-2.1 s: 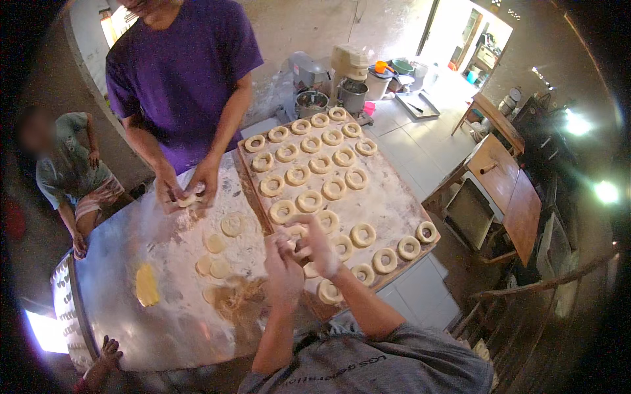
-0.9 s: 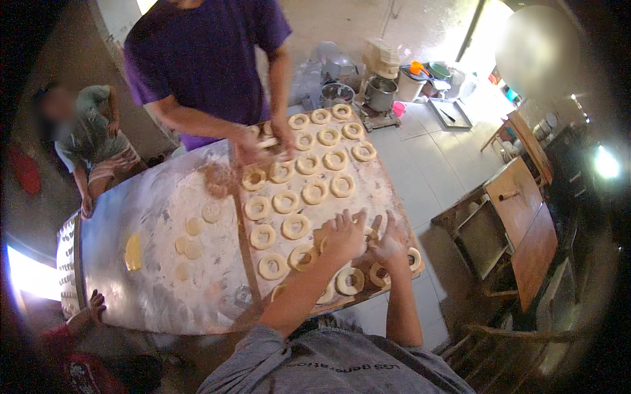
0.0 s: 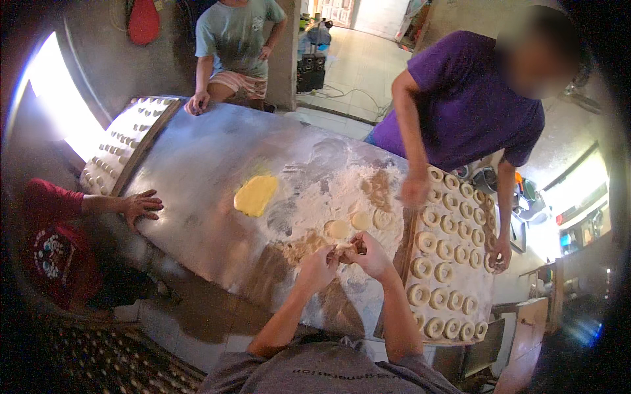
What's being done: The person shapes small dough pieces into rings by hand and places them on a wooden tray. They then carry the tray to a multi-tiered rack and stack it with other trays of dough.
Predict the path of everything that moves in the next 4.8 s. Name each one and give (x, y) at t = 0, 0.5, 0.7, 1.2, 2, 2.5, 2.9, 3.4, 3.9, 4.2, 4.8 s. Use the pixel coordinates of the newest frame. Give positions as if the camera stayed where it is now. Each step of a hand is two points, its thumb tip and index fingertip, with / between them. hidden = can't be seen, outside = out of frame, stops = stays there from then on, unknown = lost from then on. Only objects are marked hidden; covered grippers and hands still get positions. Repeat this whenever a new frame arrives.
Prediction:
dough piece: (345, 252) (354, 249) (360, 259) (461, 286) (484, 306) stops
dough piece: hidden hidden hidden (321, 251) (321, 251) (321, 251) (312, 251) (331, 248) (399, 257) (461, 289) (490, 278)
left hand: (338, 255)/(334, 249) (349, 250)/(348, 232) (354, 252)/(360, 242) (465, 266)/(460, 263) (495, 287)/(492, 270) (427, 283)/(431, 264) (301, 264)/(294, 257) (329, 246)/(326, 234) (397, 257)/(393, 250) (463, 267)/(459, 263) (505, 266)/(492, 259)
right hand: (346, 252)/(351, 243) (361, 254)/(358, 234) (370, 249)/(372, 234) (493, 289)/(479, 274) (495, 300)/(505, 301) (438, 271)/(437, 262) (311, 253)/(321, 246) (332, 250)/(339, 227) (412, 260)/(412, 244) (482, 273)/(471, 262) (507, 270)/(498, 265)

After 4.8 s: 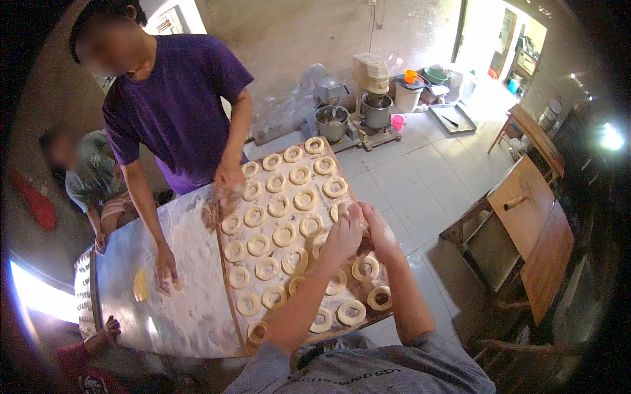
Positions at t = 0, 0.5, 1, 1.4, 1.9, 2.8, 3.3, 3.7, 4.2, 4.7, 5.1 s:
wooden tray of dough rings: (294, 241) (294, 241) (294, 241) (292, 242) (283, 256) outside hidden hidden hidden hidden hidden
dough piece: (363, 227) (351, 234) (363, 231) (359, 225) hidden hidden hidden hidden hidden hidden hidden
left hand: (354, 207)/(343, 207) (350, 239)/(336, 211) (248, 325)/(245, 331) (230, 312)/(244, 318) (261, 371)/(281, 346) unknown
right hand: (366, 208)/(364, 205) (356, 239)/(369, 211) (403, 266)/(403, 273) (407, 248)/(385, 267) (341, 221)/(329, 233) (107, 373)/(116, 363) unknown

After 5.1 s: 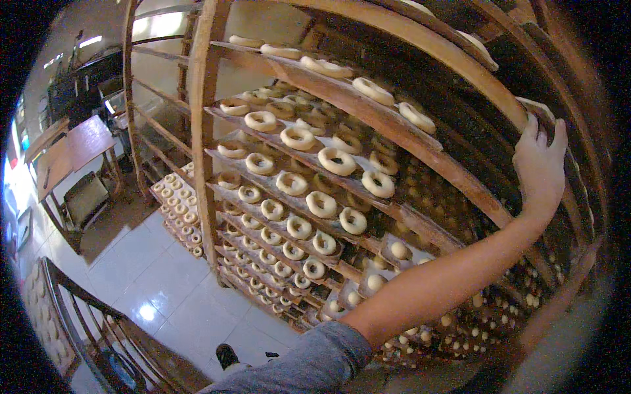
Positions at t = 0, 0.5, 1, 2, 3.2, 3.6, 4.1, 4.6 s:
left hand: (556, 124)/(538, 119) (344, 305)/(345, 292) unknown
right hand: (583, 214)/(586, 212) (235, 309)/(235, 298) (70, 323)/(69, 324) unknown

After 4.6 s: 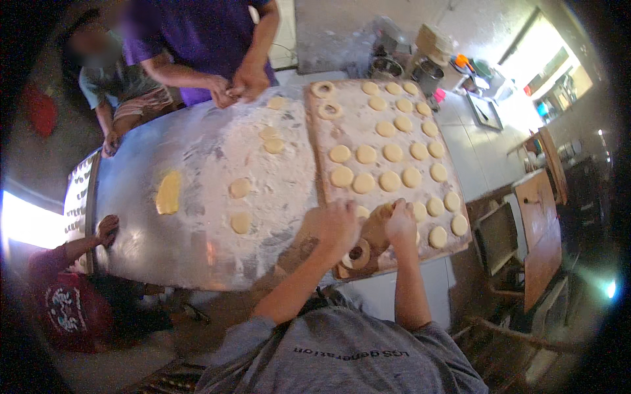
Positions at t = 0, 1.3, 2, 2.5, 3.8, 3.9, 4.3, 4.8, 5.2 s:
dough piece: (388, 211) (298, 214) (382, 225) (358, 221) (352, 219) stops
dough piece: (359, 212) (261, 204) stops
dough piece: hidden (366, 184) (366, 184) (366, 184) (290, 191) (291, 197) (295, 200) (364, 219) (410, 225)
left hand: (359, 225)/(353, 209) (290, 212)/(291, 194) (363, 203)/(361, 196) (349, 191)/(327, 178) (288, 200)/(286, 191) (292, 206)/(290, 198) (293, 198)/(294, 183) (352, 198)/(355, 199) (395, 200)/(393, 205)
right hand: (390, 211)/(399, 204) (317, 208)/(314, 196) (394, 203)/(378, 193) (357, 198)/(370, 182) (301, 201)/(302, 182) (306, 190)/(310, 167) (320, 185)/(314, 179) (401, 201)/(373, 187) (444, 212)/(414, 192)

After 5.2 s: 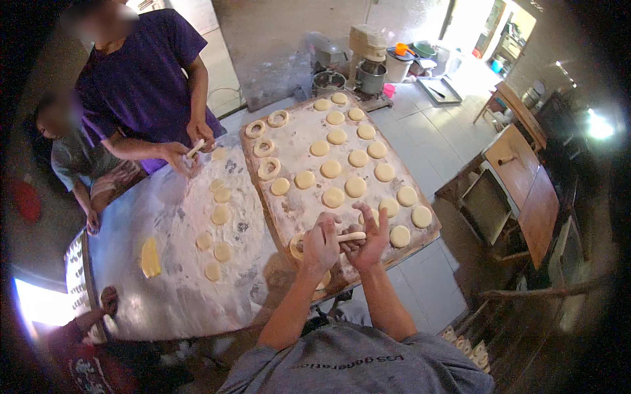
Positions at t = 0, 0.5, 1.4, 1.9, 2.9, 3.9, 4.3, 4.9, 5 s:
dough piece: (350, 236) (340, 230) (334, 235) stops
dough piece: hidden hidden (342, 195) hidden hidden (239, 247) (239, 247) (239, 247) hidden
dough piece: hidden hidden hidden (244, 216) (254, 234) (372, 216) (365, 220) stops
dough piece: hidden hidden hidden hidden hidden hidden hidden (349, 195) (291, 205)
dough piece: hidden hidden hidden hidden hidden hidden (356, 189) (307, 186) (253, 216)
left hand: (332, 216)/(336, 220) (331, 208)/(314, 197) (346, 199)/(335, 191) (235, 242)/(229, 233) (258, 232)/(264, 228) (365, 190)/(355, 186) (356, 225)/(343, 195) (314, 191)/(305, 177) (256, 216)/(252, 205)
right hand: (388, 212)/(353, 201) (336, 205)/(348, 194) (363, 216)/(369, 203) (253, 214)/(255, 201) (269, 218)/(263, 209) (375, 192)/(374, 185) (363, 214)/(377, 195) (353, 197)/(355, 184) (296, 209)/(293, 192)

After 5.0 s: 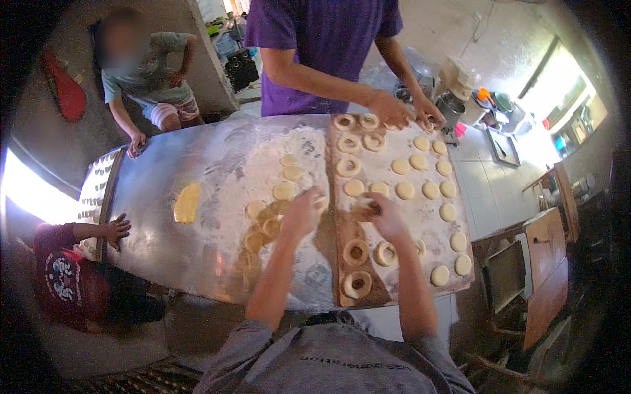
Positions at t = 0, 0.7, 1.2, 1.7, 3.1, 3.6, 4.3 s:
dough piece: (363, 209) (302, 206) (318, 225) (403, 252) (439, 246) stops
dough piece: hidden (442, 275) (442, 275) (442, 275) (442, 274) (349, 209) (291, 201)
dough piece: (440, 275) (440, 275) (440, 275) (440, 275) (412, 273) (329, 228) hidden
left hand: (322, 205)/(321, 192) (304, 215)/(303, 206) (308, 219)/(312, 211) (392, 232)/(391, 233) (410, 268)/(404, 253) (331, 230)/(325, 218) (299, 210)/(298, 200)
right hand: (364, 214)/(366, 197) (317, 198)/(320, 181) (338, 210)/(339, 199) (421, 237)/(403, 220) (439, 274)/(448, 267) (356, 210)/(355, 194) (316, 201)/(318, 181)

